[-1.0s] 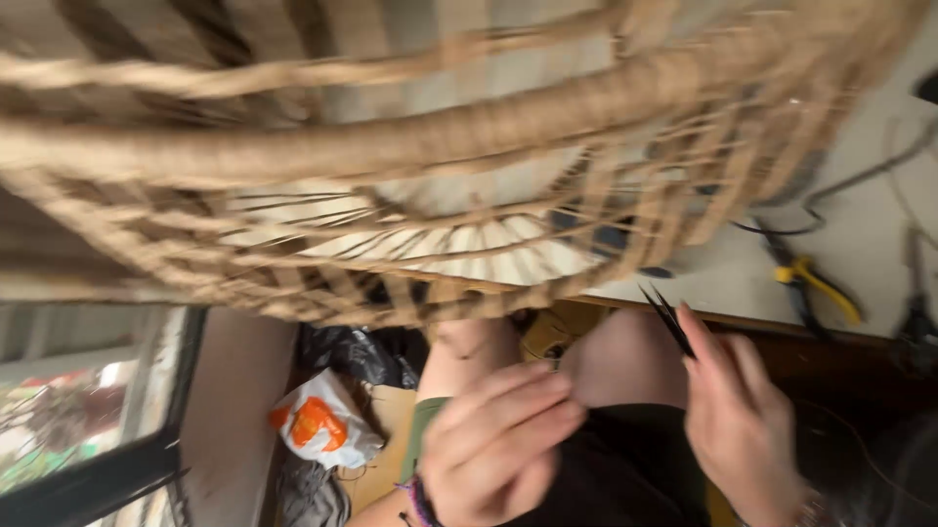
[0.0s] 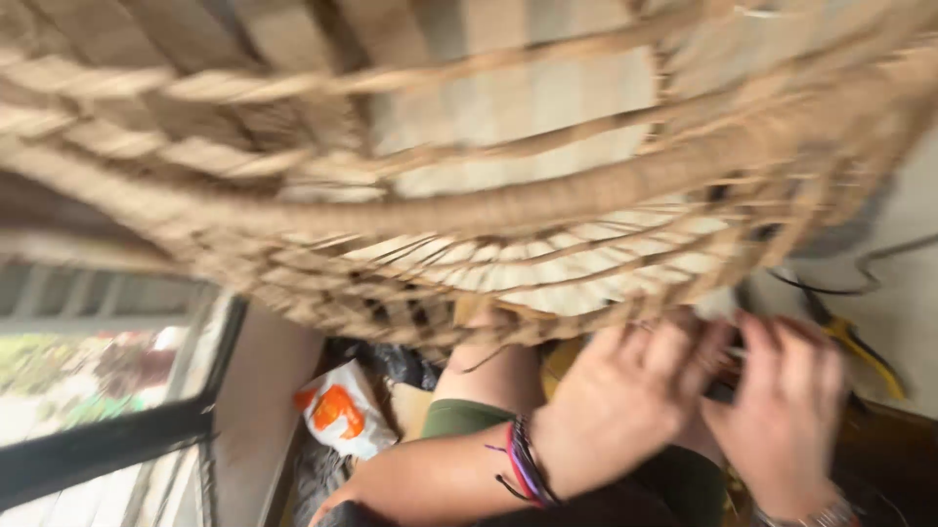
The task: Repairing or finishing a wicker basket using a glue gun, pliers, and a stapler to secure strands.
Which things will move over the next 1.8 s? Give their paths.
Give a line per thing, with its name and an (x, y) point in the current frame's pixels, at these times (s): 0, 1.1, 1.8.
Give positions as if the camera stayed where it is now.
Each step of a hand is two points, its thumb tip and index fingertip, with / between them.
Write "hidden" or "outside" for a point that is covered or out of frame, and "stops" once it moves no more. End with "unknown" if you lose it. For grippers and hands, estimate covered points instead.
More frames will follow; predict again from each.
metal stapler: hidden (592, 385) (589, 407)
left hand: (698, 375)/(730, 318) (398, 398)/(427, 386) (392, 399)/(429, 360)
right hand: (706, 353)/(747, 317) (584, 406)/(584, 337) (537, 400)/(547, 352)

